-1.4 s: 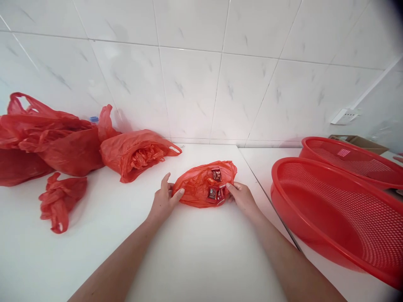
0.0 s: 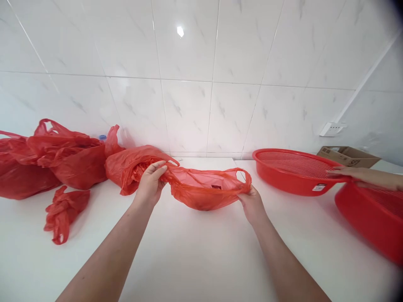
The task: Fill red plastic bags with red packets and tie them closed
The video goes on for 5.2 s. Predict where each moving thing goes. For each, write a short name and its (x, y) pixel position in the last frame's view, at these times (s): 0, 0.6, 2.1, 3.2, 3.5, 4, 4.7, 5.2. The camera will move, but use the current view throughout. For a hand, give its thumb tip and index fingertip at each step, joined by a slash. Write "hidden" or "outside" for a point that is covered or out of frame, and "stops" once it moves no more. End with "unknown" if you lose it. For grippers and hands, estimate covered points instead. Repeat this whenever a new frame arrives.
red plastic bag with packets: (207, 190) (214, 193) (198, 191) (196, 198) (197, 199) (200, 198) (198, 200) (202, 199)
left hand: (168, 167)/(166, 163) (173, 163)/(174, 162) (189, 192)/(187, 177) (196, 194)/(195, 194) (191, 192)/(190, 185) (192, 188)/(194, 192) (190, 188)/(190, 191) (191, 197)/(197, 196)
right hand: (234, 191)/(235, 184) (246, 192)/(245, 185) (214, 168)/(214, 169) (187, 195)/(189, 189) (196, 186)/(199, 191) (201, 184)/(199, 186) (199, 192)/(198, 183) (207, 191)/(201, 187)

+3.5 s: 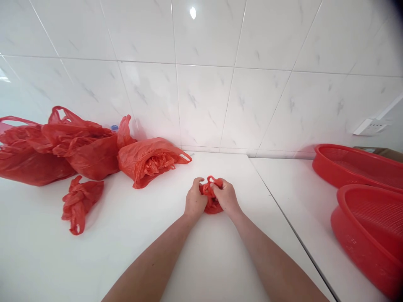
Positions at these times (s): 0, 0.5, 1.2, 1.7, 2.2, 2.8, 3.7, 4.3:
red plastic bag with packets: (212, 198) (216, 198) (214, 200) (218, 198) (220, 192) (223, 185) (188, 189) (95, 195)
small knotted red plastic bag: (81, 201) (81, 201) (81, 201) (81, 201) (81, 201) (81, 201) (81, 201) (40, 212)
left hand: (206, 190)/(205, 182) (208, 186)/(210, 190) (206, 186)/(205, 190) (207, 195)/(213, 195) (203, 191)/(208, 191) (191, 184)/(193, 182) (187, 187)/(185, 188) (98, 187)/(43, 197)
right hand: (213, 185)/(215, 190) (219, 183)/(216, 185) (216, 191)/(214, 181) (224, 190)/(217, 186) (234, 179)/(237, 177) (248, 179)/(250, 178) (223, 185)/(221, 186) (221, 188)/(220, 188)

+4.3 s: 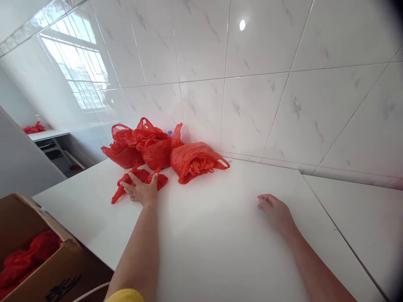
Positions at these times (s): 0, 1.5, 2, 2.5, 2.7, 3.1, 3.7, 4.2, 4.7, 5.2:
red plastic bag with packets: (155, 180) outside hidden hidden hidden hidden hidden hidden hidden hidden
small knotted red plastic bag: (128, 184) outside hidden hidden hidden hidden hidden hidden hidden hidden
red bag stuffed with spare bags: (196, 161) (196, 161) (196, 161) (196, 161) (196, 161) (196, 160) (220, 164) (241, 169) (242, 170) (237, 164)
left hand: (158, 175)/(130, 175) outside unknown

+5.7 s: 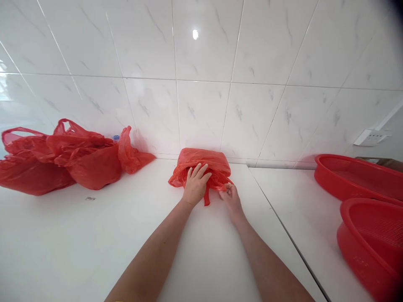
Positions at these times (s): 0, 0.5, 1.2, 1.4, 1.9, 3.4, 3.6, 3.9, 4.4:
red bag stuffed with spare bags: (203, 167) (201, 170) (193, 171) (189, 168) (176, 175) (178, 171) stops
empty red plastic bag: hidden (212, 192) (217, 218) (223, 208) (219, 226) (251, 223) (237, 204) (239, 206) (246, 233)
left hand: (203, 181)/(211, 174) (205, 184)/(210, 174) (192, 178)/(190, 171) (190, 179)/(187, 171) (188, 183)/(185, 171) (233, 222)/(229, 225) (203, 196)/(199, 199) (209, 199)/(204, 205) (233, 220)/(225, 238)
right hand: (221, 190)/(222, 186) (213, 199)/(209, 200) (247, 252)/(247, 258) (274, 223)/(274, 229) (266, 222)/(267, 206) (251, 224)/(248, 220) (274, 217)/(275, 217) (278, 213)/(278, 215) (254, 235)/(246, 233)

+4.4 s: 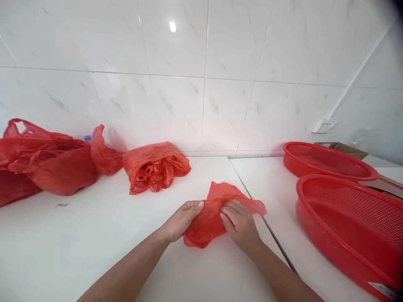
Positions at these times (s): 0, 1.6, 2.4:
empty red plastic bag: (217, 213) (214, 217) (202, 216)
left hand: (205, 203)/(199, 220) (210, 224)/(216, 217) (198, 218)/(205, 208)
right hand: (225, 214)/(219, 214) (221, 220)/(220, 208) (217, 216)/(215, 212)

